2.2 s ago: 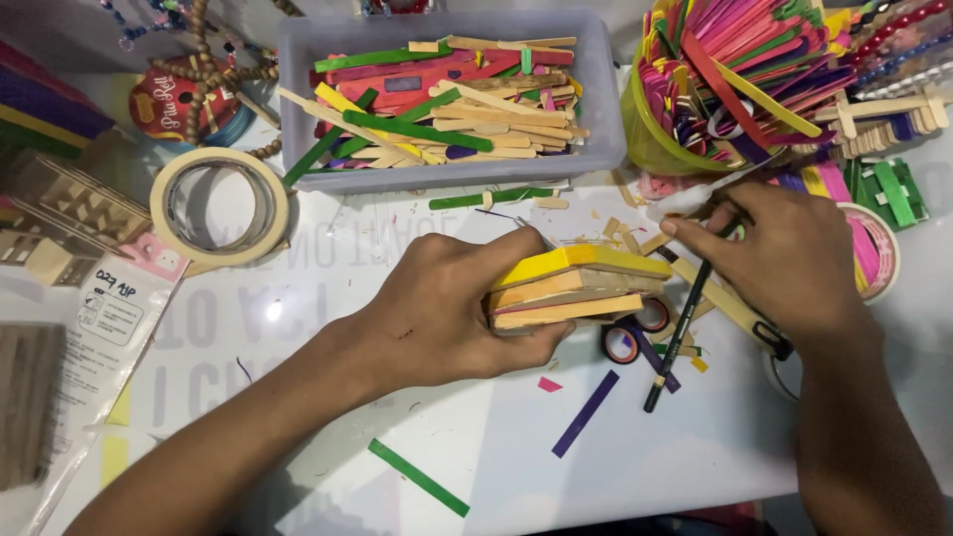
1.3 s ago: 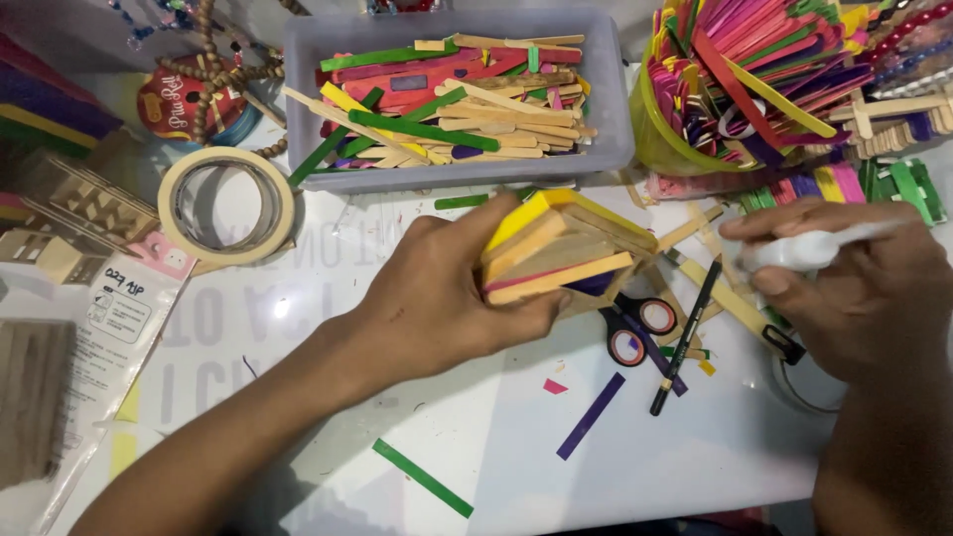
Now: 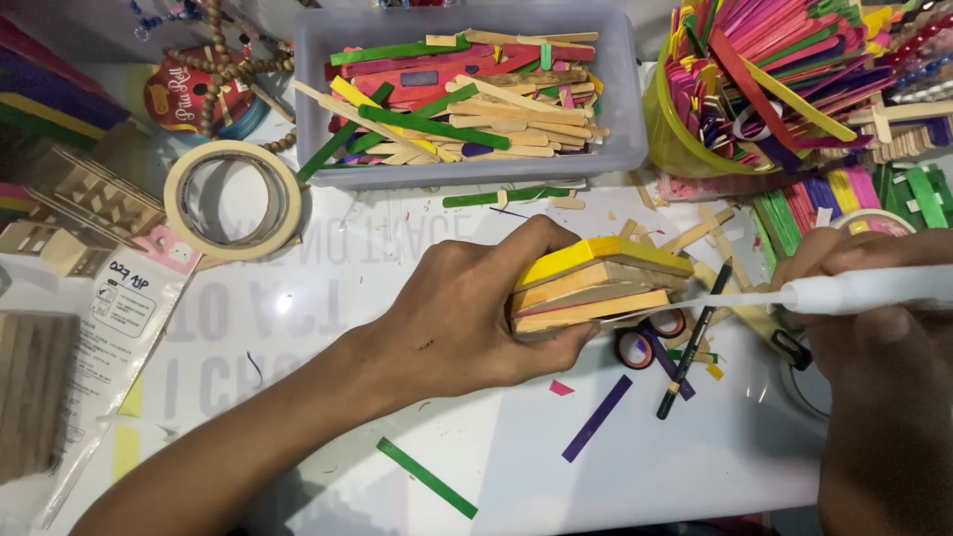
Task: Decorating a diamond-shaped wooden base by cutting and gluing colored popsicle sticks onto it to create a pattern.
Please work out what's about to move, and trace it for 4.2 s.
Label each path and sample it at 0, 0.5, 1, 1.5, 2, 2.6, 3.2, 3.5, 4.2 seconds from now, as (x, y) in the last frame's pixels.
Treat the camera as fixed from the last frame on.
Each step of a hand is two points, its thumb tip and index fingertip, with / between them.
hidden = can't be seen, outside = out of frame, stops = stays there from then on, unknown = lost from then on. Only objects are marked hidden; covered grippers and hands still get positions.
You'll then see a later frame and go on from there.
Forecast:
patterned wooden base: (599, 286) (577, 255) (582, 253) stops
white glue bottle: (871, 290) (923, 202) outside (935, 174) (920, 196) (899, 220) (887, 215) (868, 211) (863, 212)
left hand: (582, 332)/(573, 255) (568, 310)/(533, 244) (569, 308)/(530, 246) (576, 323)/(532, 254) (578, 323)/(533, 253) (576, 321)/(531, 254) (578, 325)/(542, 240) stops
right hand: (867, 309)/(839, 262) (931, 244)/(883, 230) outside/(947, 127) outside/(897, 159) outside/(897, 153) (944, 254)/(880, 176) (917, 253)/(854, 192) (907, 234)/(842, 178) (883, 226)/(828, 178)

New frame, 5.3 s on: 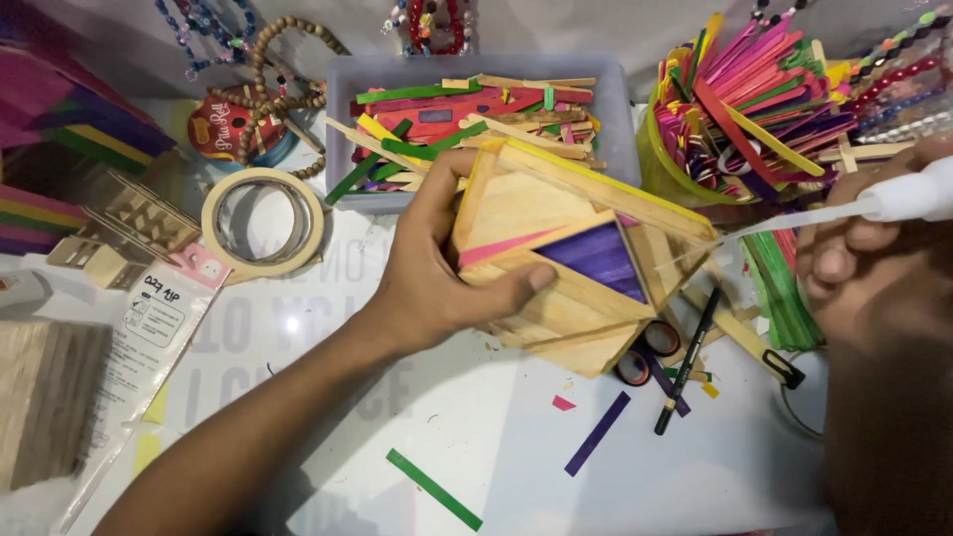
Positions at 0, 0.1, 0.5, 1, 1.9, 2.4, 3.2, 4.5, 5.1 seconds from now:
patterned wooden base: (573, 256) (578, 268) (576, 292) (574, 294) (567, 282) (571, 268) (574, 265) (563, 311) (561, 312)
white glue bottle: (916, 195) (930, 200) (934, 249) (913, 260) (808, 209) (726, 225) (734, 205) (836, 221) (890, 275)
left hand: (545, 272)/(508, 185) (528, 266)/(510, 176) (514, 265)/(524, 187) (515, 263)/(528, 184) (507, 250)/(521, 174) (531, 257)/(514, 178) (543, 275)/(508, 132) (558, 339)/(566, 232) (547, 338)/(568, 227)
right hand: outside/(918, 163) outside/(931, 162) (919, 268)/(923, 231) (916, 272)/(913, 219) (818, 225)/(847, 182) (645, 294)/(721, 191) (645, 272)/(733, 161) (811, 263)/(877, 161) (871, 321)/(846, 254)

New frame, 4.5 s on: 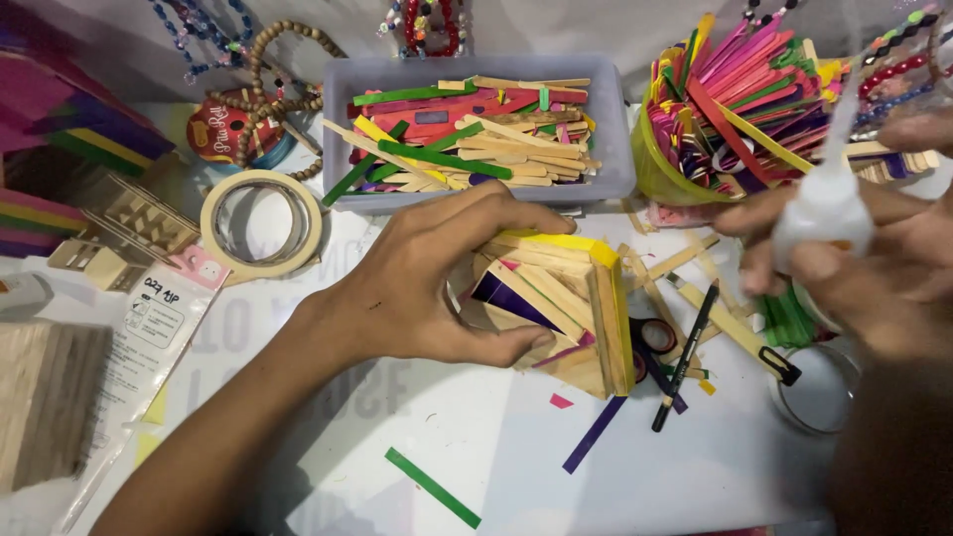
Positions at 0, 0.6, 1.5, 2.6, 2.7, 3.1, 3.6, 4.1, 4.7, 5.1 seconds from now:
patterned wooden base: (554, 310) (552, 311) (553, 317) (551, 319) (551, 319) (551, 319) (550, 322) (534, 332) (514, 339) (492, 367)
white glue bottle: (823, 219) (878, 272) (851, 279) (845, 293) (843, 293) (845, 292) (848, 291) (890, 249) (793, 294) (717, 263)
left hand: (549, 337)/(556, 232) (539, 337)/(558, 227) (548, 341)/(565, 240) (546, 341)/(565, 241) (547, 341)/(566, 243) (546, 345)/(564, 243) (545, 344)/(564, 240) (538, 336)/(562, 234) (536, 308)/(542, 263) (531, 335)/(548, 288)
right hand: (801, 260)/(862, 159) (862, 318)/(835, 251) (854, 303)/(819, 241) (852, 317)/(816, 257) (853, 317)/(818, 255) (849, 315)/(819, 256) (848, 307)/(820, 252) (889, 252)/(843, 277) (781, 313)/(784, 279) (707, 278)/(721, 253)

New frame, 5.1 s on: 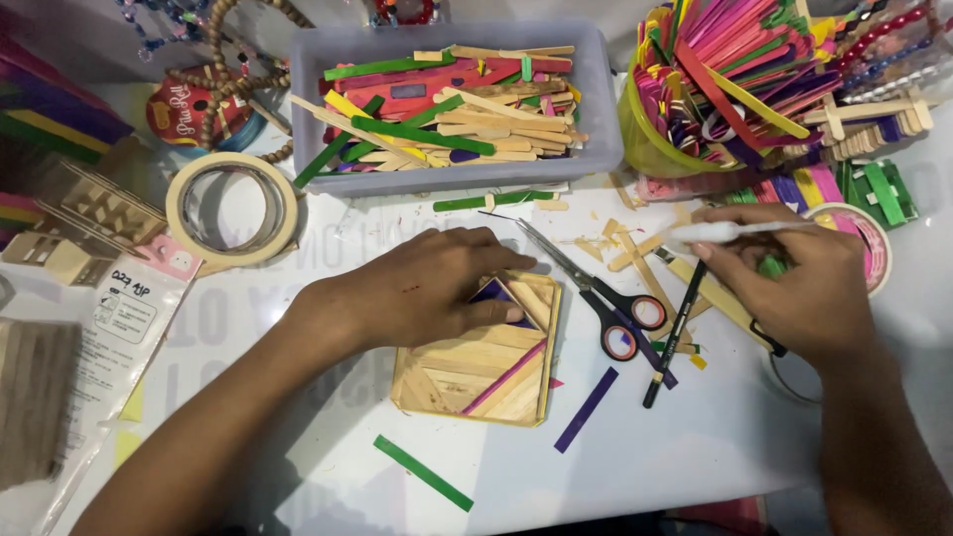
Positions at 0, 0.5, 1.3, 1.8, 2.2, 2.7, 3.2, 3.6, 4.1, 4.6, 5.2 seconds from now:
white glue bottle: (707, 234) (670, 205) stops
black-handled scissors: (599, 295) (599, 295) (599, 295) (599, 295) (599, 295) (599, 295) (592, 288) (601, 292) (636, 284) (619, 306) (594, 311)
plain wooden popsicle stick: hidden hidden hidden hidden hidden (529, 56) (541, 64) (533, 207) (501, 213) (533, 257) (547, 295)
left hand: (517, 314)/(535, 265) (517, 283)/(537, 245) (435, 120)/(426, 117) (441, 110)/(446, 118) (489, 96)/(493, 86) (480, 68)/(475, 63) (493, 124)/(497, 116) (547, 263)/(540, 235) (508, 248)/(518, 230) (540, 280)/(555, 270) (552, 312)/(552, 284)
right hand: (697, 249)/(711, 223) (666, 223)/(706, 233) (723, 323)/(719, 277) (632, 295)/(627, 265) (622, 296)/(614, 270) (641, 302)/(635, 272) (633, 337)/(627, 292) (615, 331)/(611, 285) (672, 352)/(653, 276) (607, 384)/(608, 284) (589, 391)/(587, 300)

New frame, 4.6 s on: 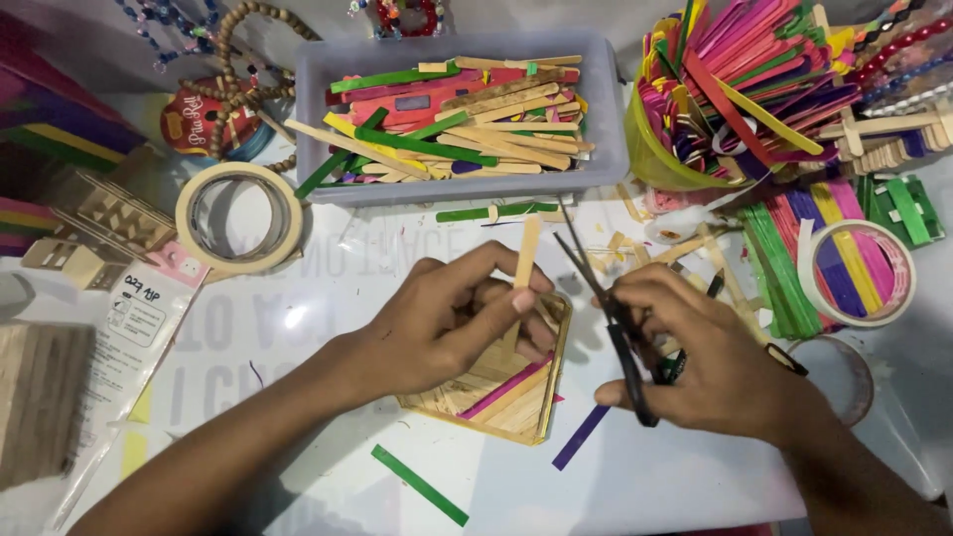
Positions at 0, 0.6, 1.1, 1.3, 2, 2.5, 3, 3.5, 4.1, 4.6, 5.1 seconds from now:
patterned wooden base: (485, 362) (485, 362) (485, 362) (485, 362) (485, 362) (485, 362) (485, 362) (485, 362) (485, 362) (485, 362) (505, 373)
black-handled scissors: (616, 325) (590, 329) (587, 330) (587, 330) (589, 330) (598, 331) (599, 324) (629, 292) (628, 297) (624, 287) (624, 287)
plain wooden popsicle stick: (524, 275) (539, 314) (541, 313) (541, 312) (543, 316) (549, 324) (547, 326) (512, 283) (540, 312) (581, 357) (561, 332)
left hand: (530, 300)/(547, 289) (543, 332)/(546, 301) (546, 329)/(549, 300) (545, 332)/(548, 303) (547, 333)/(551, 305) (550, 346)/(562, 315) (547, 343)/(562, 304) (519, 296)/(515, 283) (552, 334)/(530, 335) (527, 336)/(554, 297) (514, 385)/(496, 292)
right hand: (603, 403)/(608, 300) (584, 411)/(586, 316) (577, 409)/(571, 324) (575, 410)/(574, 325) (576, 412)/(576, 320) (590, 423)/(579, 325) (583, 404)/(589, 321) (652, 333)/(654, 317) (643, 333)/(643, 322) (587, 374)/(585, 352) (574, 351)/(574, 331)

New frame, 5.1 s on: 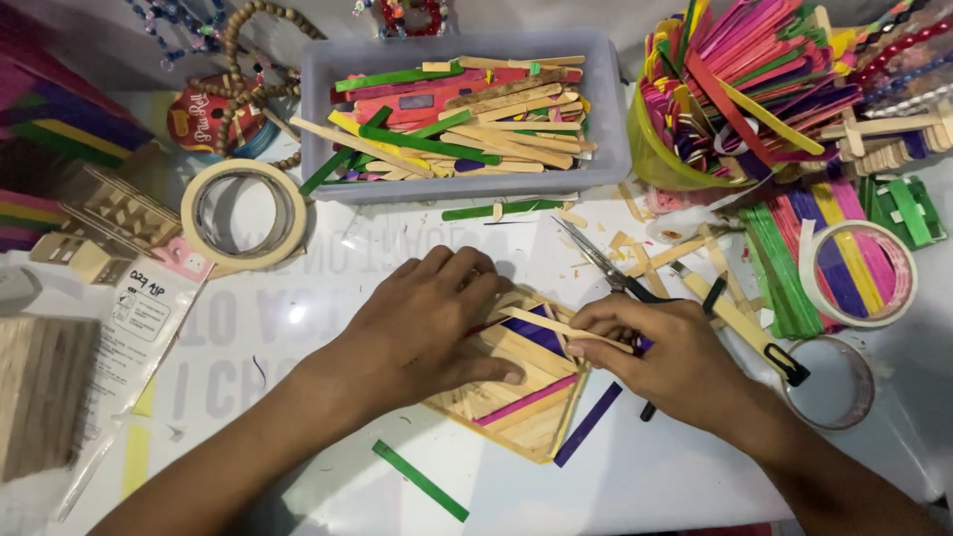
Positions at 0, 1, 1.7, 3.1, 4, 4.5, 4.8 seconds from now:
patterned wooden base: (506, 369) (515, 353) (512, 353) (510, 351) (498, 351) (508, 342) (509, 332)
plain wooden popsicle stick: (563, 329) (572, 332) (566, 330) (560, 329) (555, 369) stops
left hand: (516, 381)/(498, 289) (526, 359)/(511, 299) (505, 315)/(511, 309) (503, 335)/(498, 307) (518, 319)/(523, 302) (518, 329)/(521, 293) (524, 351)/(534, 317)
right hand: (576, 348)/(575, 329) (584, 344)/(581, 331) (582, 339)/(575, 330) (573, 339)/(566, 324) (562, 377)/(552, 350) (563, 378)/(556, 343) (565, 376)/(561, 345)

